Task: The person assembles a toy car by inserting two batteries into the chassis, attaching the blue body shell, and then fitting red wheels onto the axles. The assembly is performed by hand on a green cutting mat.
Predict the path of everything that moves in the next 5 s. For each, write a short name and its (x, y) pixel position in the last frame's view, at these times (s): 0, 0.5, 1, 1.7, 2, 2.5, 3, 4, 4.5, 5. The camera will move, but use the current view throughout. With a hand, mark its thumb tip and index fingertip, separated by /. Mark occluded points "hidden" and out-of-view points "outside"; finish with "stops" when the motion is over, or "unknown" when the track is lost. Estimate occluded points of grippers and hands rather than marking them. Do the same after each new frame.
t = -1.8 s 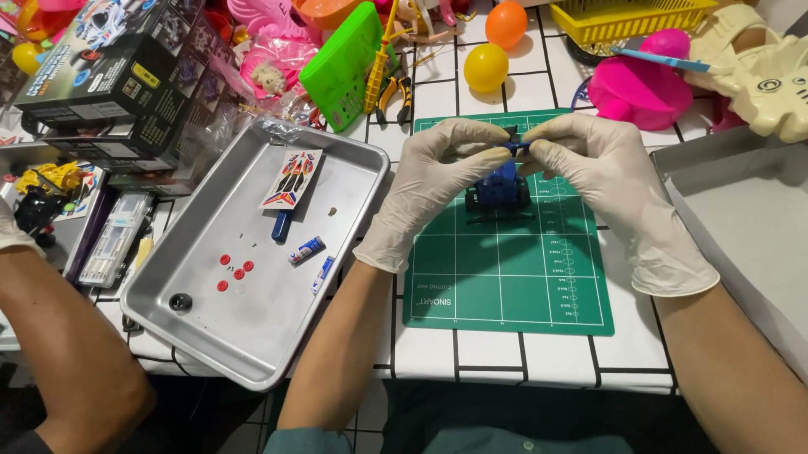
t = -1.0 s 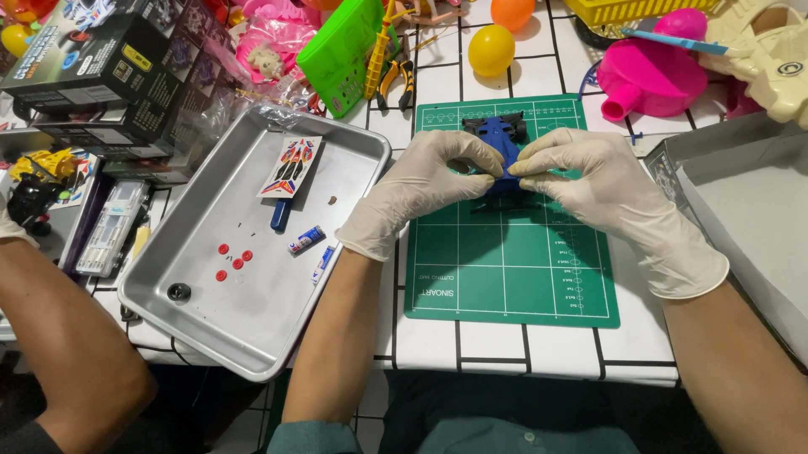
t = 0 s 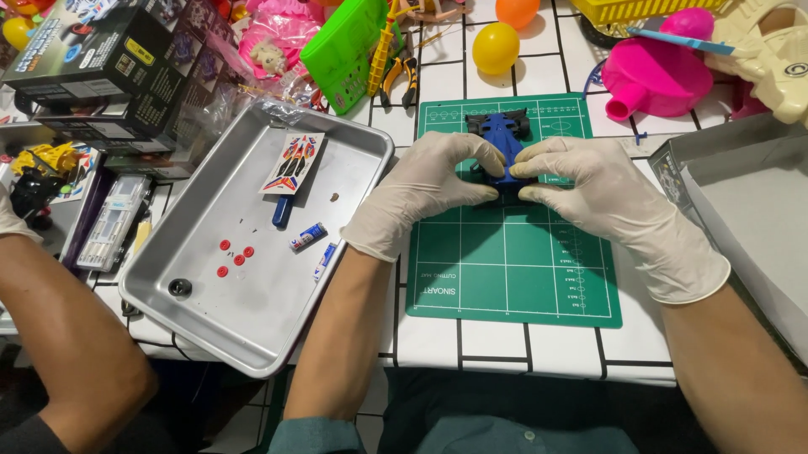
right hand: (520, 197)/(511, 170) (519, 191)/(510, 176) (520, 183)/(513, 186) (524, 181)/(512, 187) (523, 181)/(513, 186) (523, 182)/(513, 188) (524, 182)/(510, 187) (521, 188)/(508, 169) (520, 189)/(508, 173) (522, 177)/(513, 181)

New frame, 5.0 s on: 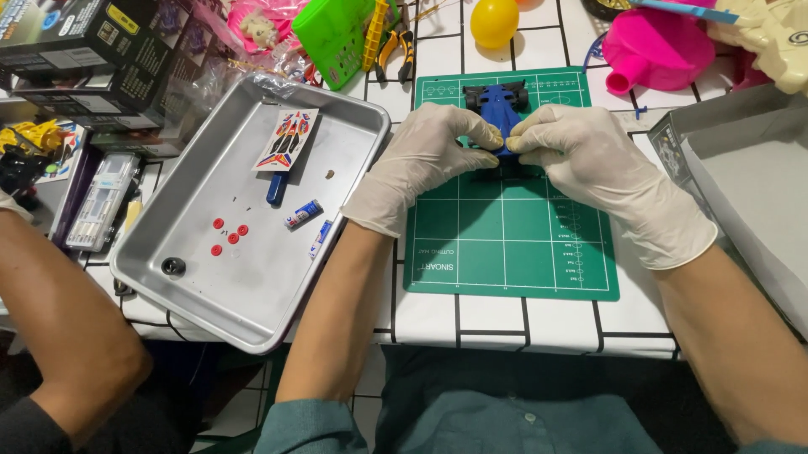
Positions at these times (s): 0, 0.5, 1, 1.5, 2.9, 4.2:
left hand: (495, 163)/(503, 142) (495, 162)/(504, 131) (502, 150)/(502, 136) (504, 152)/(499, 145) (498, 147)/(502, 135) (273, 168)/(287, 176)
right hand: (521, 149)/(511, 153) (520, 159)/(510, 126) (524, 162)/(509, 130) (517, 159)/(508, 140) (515, 168)/(506, 134) (552, 133)/(544, 112)

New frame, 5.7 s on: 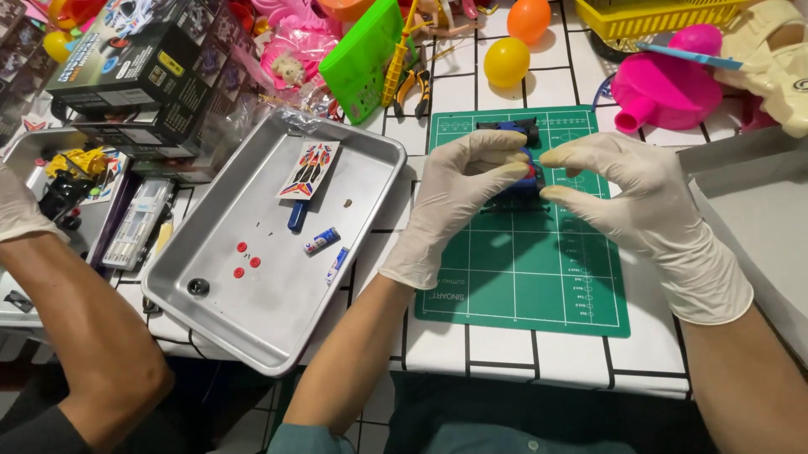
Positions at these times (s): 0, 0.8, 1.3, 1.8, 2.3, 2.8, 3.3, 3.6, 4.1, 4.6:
small red wheel: (532, 172) (558, 181) (549, 210) stops
small red wheel: (255, 262) (255, 262) (255, 262) (255, 262) (255, 262) (255, 262) hidden hidden hidden (486, 203)
left hand: (525, 170)/(524, 144) (512, 156)/(513, 137) (518, 167)/(522, 150) (524, 176)/(524, 171) (524, 179)/(524, 170) (522, 163)/(521, 143) (265, 246)/(270, 231) (246, 269)/(253, 258) (268, 251)/(268, 246) (489, 204)/(490, 188)
right hand: (541, 195)/(548, 157) (556, 185)/(553, 154) (552, 218)/(557, 204) (553, 218)/(552, 205) (550, 220)/(539, 207) (569, 204)/(565, 181) (568, 190)/(565, 174) (566, 188)/(563, 175) (566, 184)/(565, 170) (511, 209)/(501, 185)

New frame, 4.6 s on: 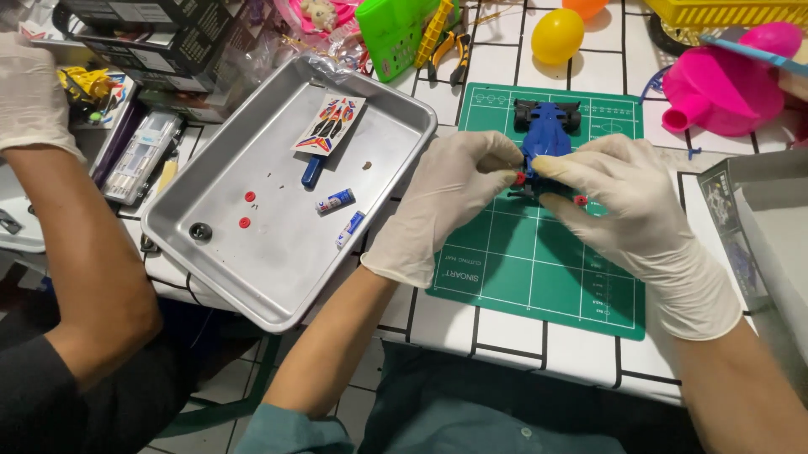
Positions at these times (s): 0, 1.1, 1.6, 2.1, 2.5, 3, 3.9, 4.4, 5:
small red wheel: (519, 179) (507, 191) stops
small red wheel: (250, 197) (250, 197) (250, 197) (250, 197) (250, 197) (250, 197) (250, 197) (381, 150) (589, 75)
left hand: (520, 180)/(524, 164) (488, 166)/(503, 157) (491, 168)/(508, 163) (491, 167)/(507, 164) (493, 167)/(507, 160) (490, 167)/(509, 162) (247, 174)/(247, 176) (225, 190)/(241, 183) (594, 77)/(602, 53)
right hand: (542, 189)/(539, 161) (511, 180)/(496, 161) (510, 182)/(496, 161) (508, 181)/(497, 162) (503, 182)/(498, 162) (504, 183)/(492, 159) (565, 150)/(567, 107) (587, 141)/(594, 102) (612, 73)/(629, 26)

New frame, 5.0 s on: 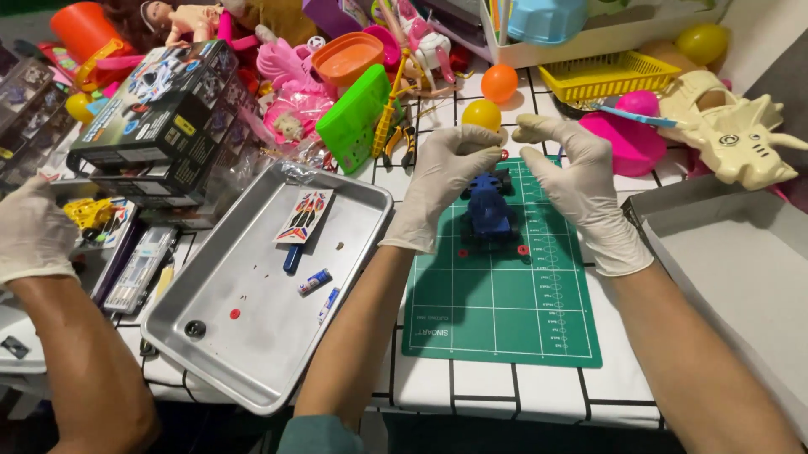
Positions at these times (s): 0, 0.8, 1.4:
small red wheel: (502, 154) (493, 173) (513, 169)
left hand: (506, 155)/(508, 137) (495, 170)/(493, 157) (492, 196)/(492, 183)
right hand: (518, 151)/(518, 119) (491, 179)/(495, 144) (510, 169)/(505, 157)

